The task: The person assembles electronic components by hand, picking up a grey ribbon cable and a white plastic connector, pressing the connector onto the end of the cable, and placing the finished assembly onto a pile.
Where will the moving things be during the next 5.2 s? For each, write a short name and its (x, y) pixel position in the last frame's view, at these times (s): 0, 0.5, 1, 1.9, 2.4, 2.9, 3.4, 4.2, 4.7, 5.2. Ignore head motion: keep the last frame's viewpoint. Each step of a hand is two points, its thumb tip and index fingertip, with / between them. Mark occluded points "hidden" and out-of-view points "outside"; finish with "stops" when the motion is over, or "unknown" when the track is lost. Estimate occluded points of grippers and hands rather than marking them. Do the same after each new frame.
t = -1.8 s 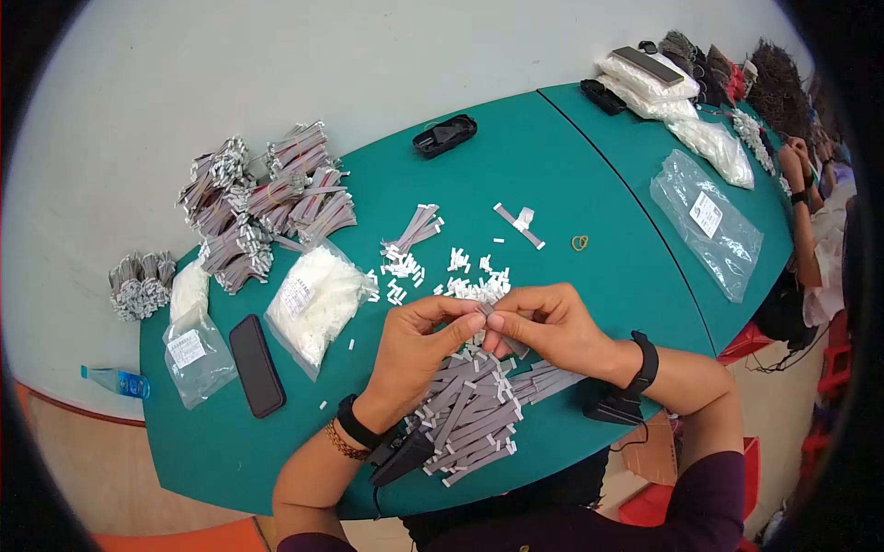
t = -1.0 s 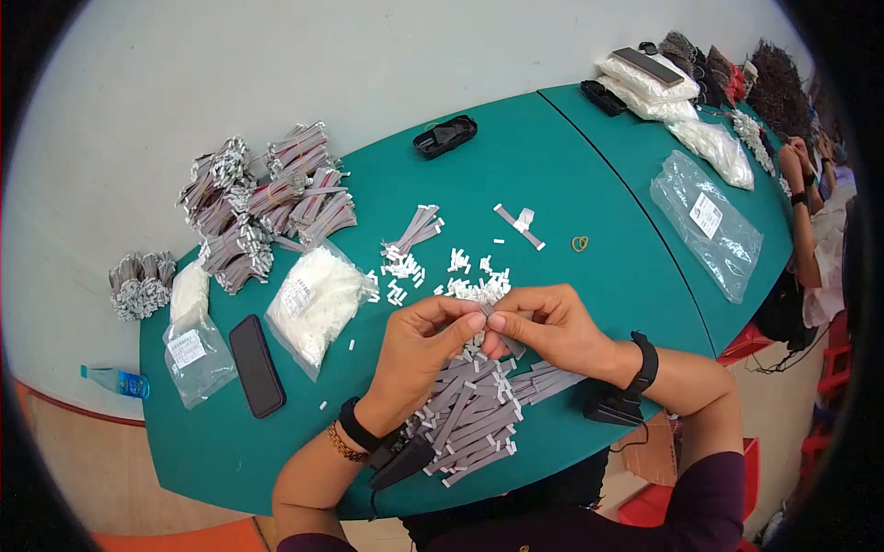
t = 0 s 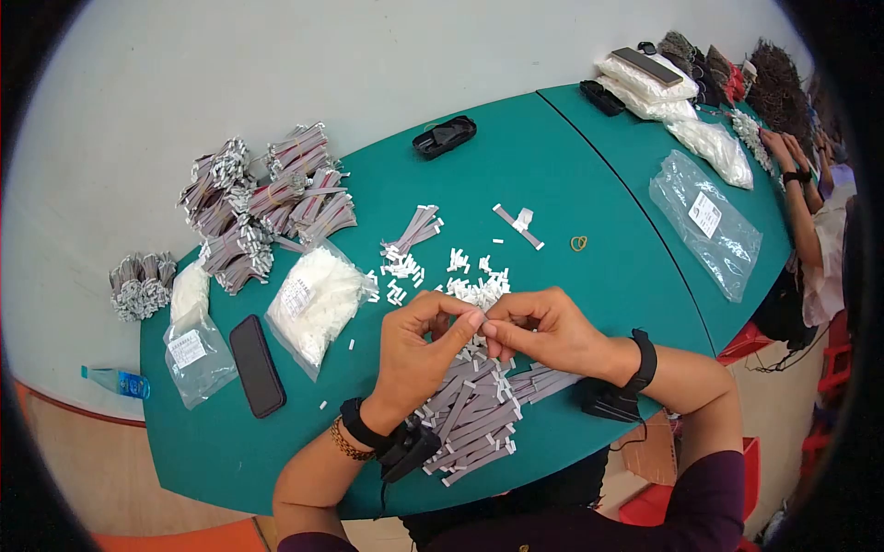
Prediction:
white plastic connector: hidden hidden hidden (470, 316) (472, 317) (469, 323) (477, 329) (479, 331) stops
left hand: (472, 320)/(472, 319) (475, 314)/(473, 321) (459, 334)/(452, 327) (462, 315)/(469, 302) (460, 317)/(472, 305) (462, 318)/(476, 311) (471, 321)/(478, 314) (473, 323)/(482, 318) stops

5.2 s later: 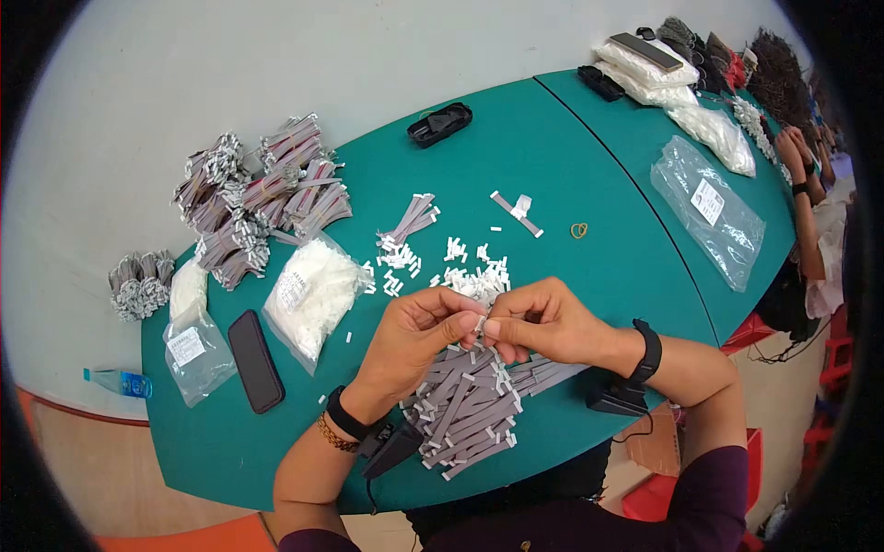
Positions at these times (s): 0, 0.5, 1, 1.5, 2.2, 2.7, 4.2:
grey ribbon cable: (486, 327) (486, 327) (488, 326) (484, 327) (485, 325) (486, 332) (455, 394)
white plastic connector: (481, 323) (481, 324) (482, 325) (479, 325) (478, 321) hidden (466, 377)
left hand: (471, 317)/(481, 310) (471, 318)/(481, 312) (473, 320)/(481, 312) (473, 318)/(479, 309) (473, 311)/(468, 331) (482, 322)/(473, 341) (436, 306)/(437, 305)
right hand: (488, 331)/(494, 349) (490, 328)/(494, 348) (493, 325)/(492, 348) (488, 326)/(496, 349) (488, 326)/(495, 346) (487, 338)/(498, 361) (481, 389)/(483, 379)

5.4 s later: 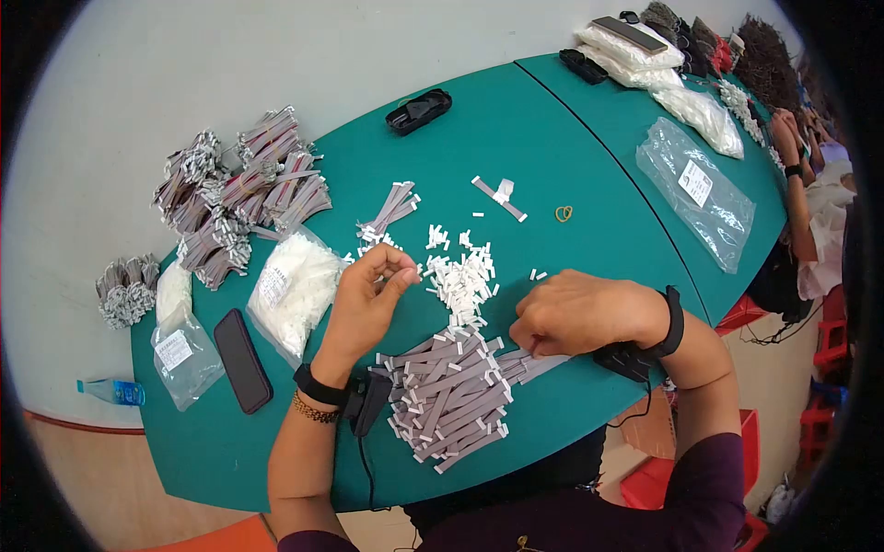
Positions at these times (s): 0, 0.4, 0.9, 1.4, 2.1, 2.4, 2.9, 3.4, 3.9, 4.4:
grey ribbon cable: hidden (543, 347) (534, 342) (531, 326) (518, 317) (521, 320) (498, 319) (495, 333) stops
left hand: (415, 273)/(414, 269) (417, 276)/(428, 275) (438, 297)/(450, 278) (433, 290)/(447, 288) (437, 291)/(451, 285) (444, 297)/(454, 288) (465, 313)/(466, 299) (457, 311)/(460, 296) stops
right hand: (543, 348)/(546, 339) (545, 351)/(547, 342) (547, 345)/(548, 335) (534, 322)/(536, 318) (528, 321)/(529, 309) (527, 315)/(529, 309) (491, 306)/(490, 304) (478, 314)/(475, 337) (477, 308)/(472, 323) (476, 313)/(480, 323)

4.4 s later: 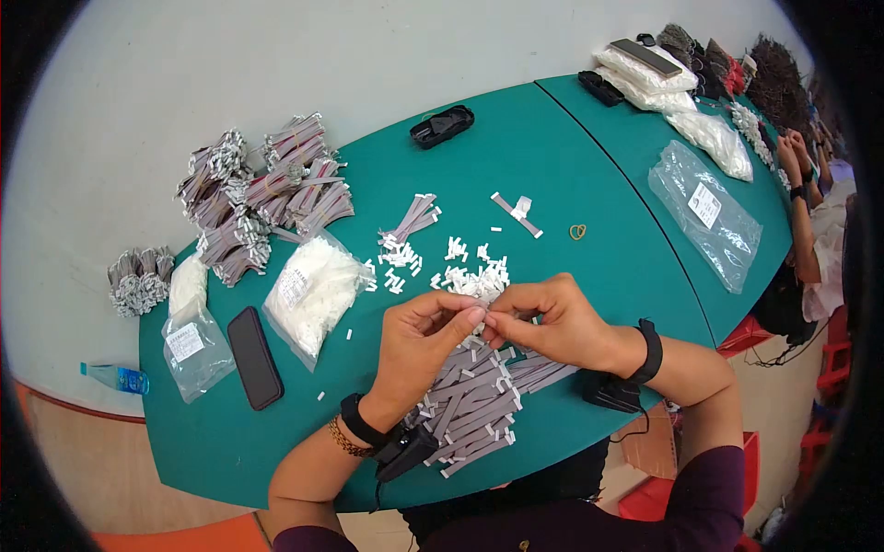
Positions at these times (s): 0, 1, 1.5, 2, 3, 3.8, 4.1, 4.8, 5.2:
grey ribbon cable: (508, 338) (496, 332) (496, 331) (496, 330) (490, 307) (484, 308) (485, 310) (487, 302) (486, 316)
left hand: (477, 314)/(481, 308) (471, 310)/(477, 305) (478, 313)/(480, 305) (477, 312)/(479, 304) (467, 304)/(477, 300) (455, 299)/(461, 294) (457, 298)/(462, 295) (463, 310)/(477, 296) (463, 310)/(477, 299)

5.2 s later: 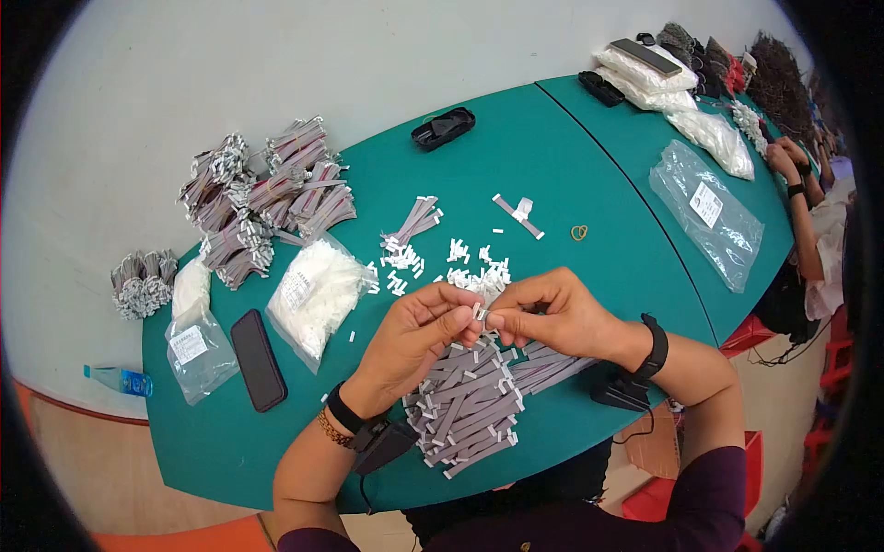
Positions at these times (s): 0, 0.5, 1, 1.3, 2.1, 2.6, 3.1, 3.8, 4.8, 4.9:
left hand: (465, 312)/(479, 301) (470, 317)/(479, 305) (469, 317)/(480, 307) (470, 319)/(481, 308) (472, 322)/(482, 310) (472, 324)/(484, 310) (472, 323)/(482, 312) (480, 322)/(484, 312) (483, 320)/(474, 336) (468, 306)/(462, 325)

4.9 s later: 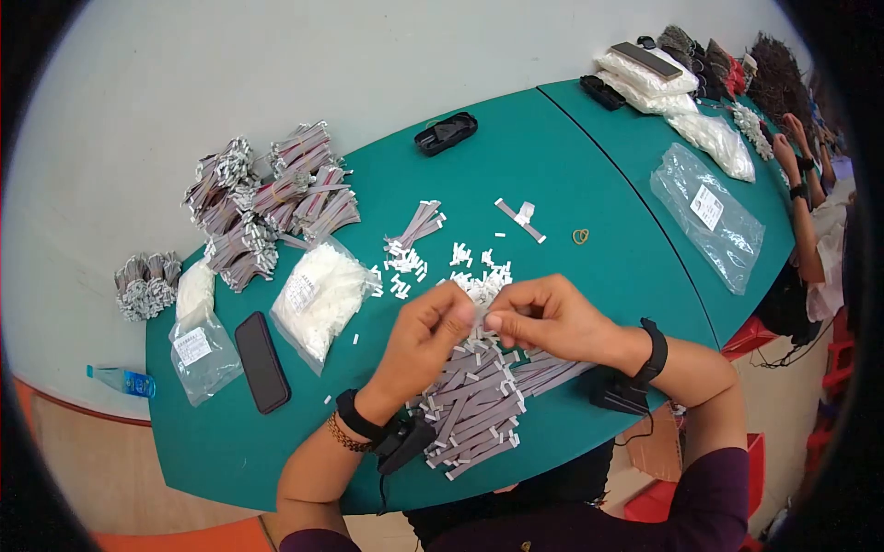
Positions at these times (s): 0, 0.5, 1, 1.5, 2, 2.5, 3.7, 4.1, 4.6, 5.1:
grey ribbon cable: (483, 319) (508, 289) (510, 293) (500, 327) (501, 329) (501, 330) (499, 345) (502, 351) stops
white plastic connector: hidden hidden (506, 336) (519, 359) (521, 359) (520, 361) (514, 375) (517, 379) stops
left hand: (471, 309)/(465, 327) (467, 307)/(462, 308) (500, 341)/(492, 322) (480, 313)/(477, 310) (479, 313)/(479, 313) (476, 310)/(479, 317) (481, 317)/(488, 316) (483, 324)/(491, 321) stops
right hand: (492, 321)/(497, 336) (505, 293)/(511, 304) (513, 276)/(504, 289) (493, 318)/(488, 332) (493, 323)/(485, 334) (495, 317)/(487, 331) (491, 329)/(482, 340) (491, 334)/(483, 344) stops

